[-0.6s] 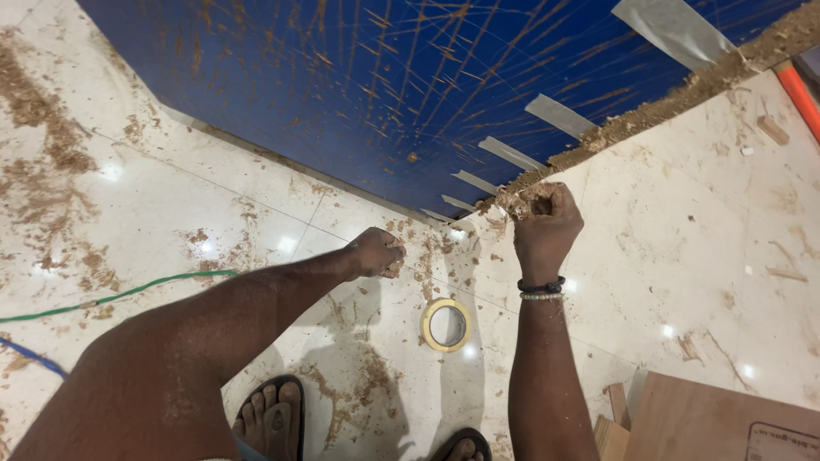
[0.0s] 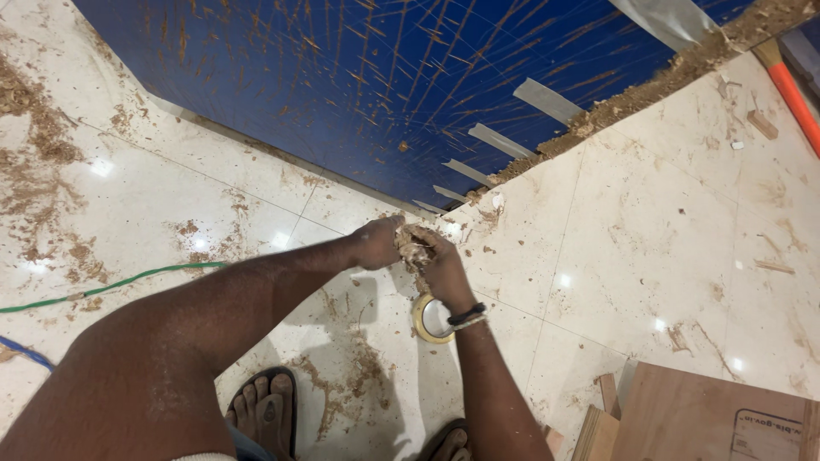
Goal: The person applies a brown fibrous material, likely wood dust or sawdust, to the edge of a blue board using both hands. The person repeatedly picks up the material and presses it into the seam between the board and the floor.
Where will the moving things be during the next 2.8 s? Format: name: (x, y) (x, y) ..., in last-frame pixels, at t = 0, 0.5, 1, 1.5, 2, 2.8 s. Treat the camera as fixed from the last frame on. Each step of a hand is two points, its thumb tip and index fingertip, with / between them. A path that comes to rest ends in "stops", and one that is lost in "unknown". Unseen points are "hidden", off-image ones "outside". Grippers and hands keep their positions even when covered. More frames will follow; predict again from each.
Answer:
clump of brown sawdust: (415, 246) (437, 245) (543, 193) (566, 165) (594, 147) (734, 81)
left hand: (398, 257)/(400, 236) (415, 252)/(409, 240) (408, 250)/(398, 224) (401, 252)/(390, 226) (401, 255)/(390, 239) (408, 251)/(398, 229)
right hand: (414, 256)/(408, 231) (443, 230)/(430, 231) (547, 184)/(554, 168) (556, 149)/(572, 159) (593, 131)/(610, 139) (701, 53)/(759, 65)

